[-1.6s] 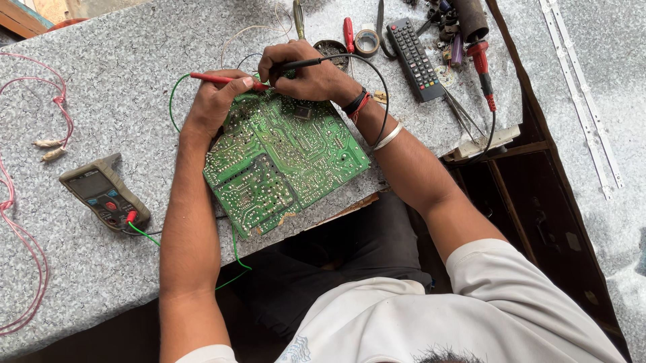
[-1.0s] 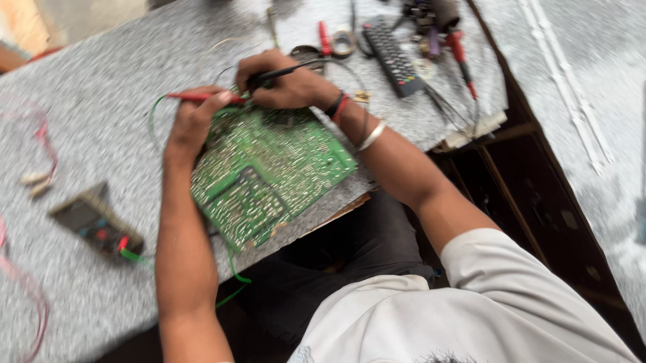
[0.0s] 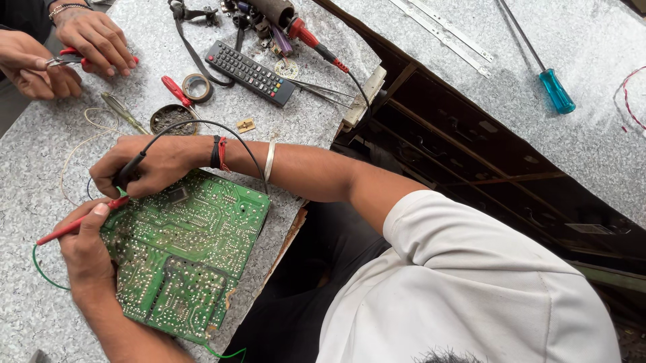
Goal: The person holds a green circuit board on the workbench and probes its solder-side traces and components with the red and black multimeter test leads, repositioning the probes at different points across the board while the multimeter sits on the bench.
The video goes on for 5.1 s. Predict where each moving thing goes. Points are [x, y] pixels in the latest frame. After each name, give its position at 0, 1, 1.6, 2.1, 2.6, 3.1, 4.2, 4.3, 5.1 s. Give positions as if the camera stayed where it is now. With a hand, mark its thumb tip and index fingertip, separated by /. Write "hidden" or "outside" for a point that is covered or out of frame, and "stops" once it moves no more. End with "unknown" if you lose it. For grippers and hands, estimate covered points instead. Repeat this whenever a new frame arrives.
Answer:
green circuit board: [184, 252] [194, 246] [201, 233] [202, 233] [200, 233] [203, 234] [202, 242] [204, 240] [203, 232]
red multimeter probe with green lead: [81, 222] [86, 215] [90, 206] [90, 206] [87, 202] [89, 204] [89, 211] [89, 208] [94, 204]
black multimeter probe: [129, 168] [137, 159] [137, 153] [139, 152] [137, 151] [139, 152] [138, 159] [137, 157] [134, 155]
left hand: [101, 209]/[110, 203] [107, 205]/[117, 199] [108, 196]/[122, 190] [108, 196]/[123, 189] [105, 191]/[119, 185] [108, 195]/[120, 189] [110, 198]/[120, 192] [107, 196]/[119, 189] [117, 194]/[125, 186]
right hand: [129, 196]/[119, 198] [128, 194]/[121, 190] [130, 190]/[120, 186] [134, 185]/[120, 183] [129, 185]/[118, 184] [132, 187]/[120, 185] [132, 190]/[121, 188] [131, 187]/[120, 186] [121, 188]/[118, 182]

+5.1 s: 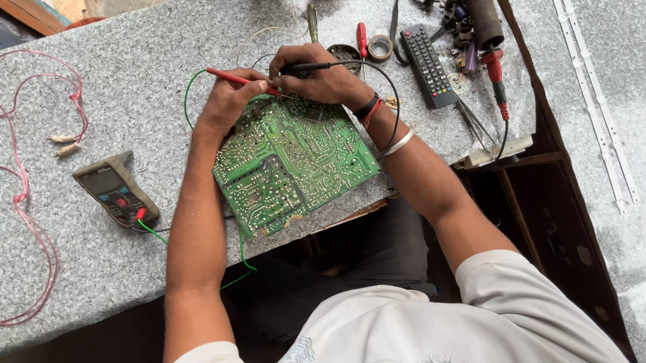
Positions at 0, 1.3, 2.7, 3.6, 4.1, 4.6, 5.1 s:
green circuit board: [293, 161] hidden [294, 149] [278, 183] [267, 185] [269, 185] [274, 190]
red multimeter probe with green lead: [243, 82] hidden [265, 77] [235, 84] [237, 103] stops
black multimeter probe: [305, 68] [312, 77] [309, 85] [313, 92] [349, 123] [348, 108] [339, 112]
right hand: [277, 84]/[278, 78] [279, 99]/[283, 99] [281, 108]/[276, 103] [288, 122]/[283, 119] [307, 145]/[302, 143] [309, 134]/[306, 134] [308, 136]/[304, 135]

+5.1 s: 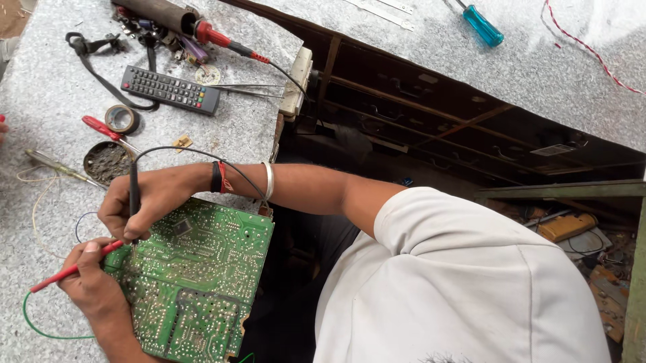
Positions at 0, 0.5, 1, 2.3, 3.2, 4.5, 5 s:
green circuit board: [192, 280] [190, 280] [204, 276] [201, 254] [198, 253] [200, 243] [200, 244]
red multimeter probe with green lead: [77, 266] [76, 266] [86, 259] [94, 237] [94, 235] [121, 224] [91, 246]
black multimeter probe: [134, 197] [137, 196] [143, 193] [146, 182] [150, 179] [214, 147] [207, 154]
left hand: [94, 249]/[111, 247] [94, 247]/[112, 246] [97, 239]/[116, 238] [106, 223]/[123, 223] [105, 221]/[121, 221] [104, 219]/[119, 223] [97, 229]/[116, 225]
right hand: [132, 241]/[134, 241] [132, 244]/[134, 242] [143, 239]/[141, 236] [142, 224]/[149, 218] [142, 221]/[149, 214] [186, 165]/[182, 170] [177, 170]/[175, 176]

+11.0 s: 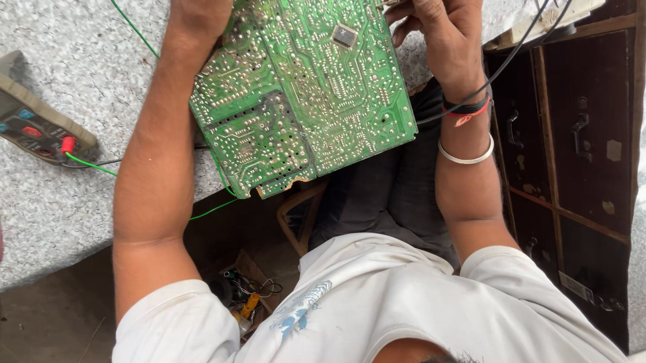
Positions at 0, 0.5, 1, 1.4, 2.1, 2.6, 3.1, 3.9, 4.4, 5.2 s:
black multimeter probe: hidden outside outside outside outside [421, 3] [414, 10] [411, 10] [412, 18] [413, 17]
right hand: outside outside outside outside [372, 4]/outside [380, 9]/outside outside outside [375, 3]/outside [377, 1]/outside

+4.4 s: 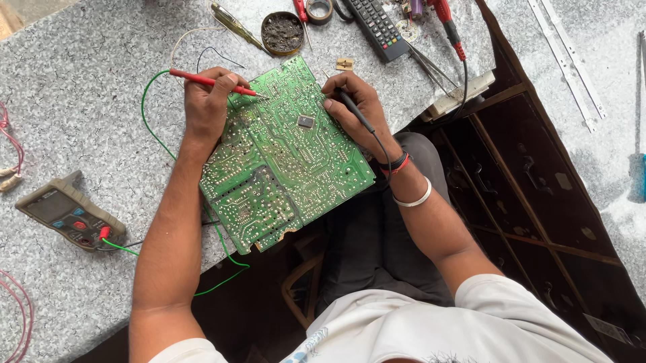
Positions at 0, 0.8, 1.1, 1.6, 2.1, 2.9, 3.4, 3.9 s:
black multimeter probe: [354, 109] [355, 108] [355, 109] [359, 108] [360, 108] [390, 90] [388, 91] [385, 98]
right hand: [326, 104]/[327, 92] [327, 103]/[327, 93] [327, 102]/[327, 93] [334, 102]/[328, 93] [337, 92]/[328, 85] [379, 76]/[367, 77] [372, 85]/[366, 78] [358, 86]/[358, 82]

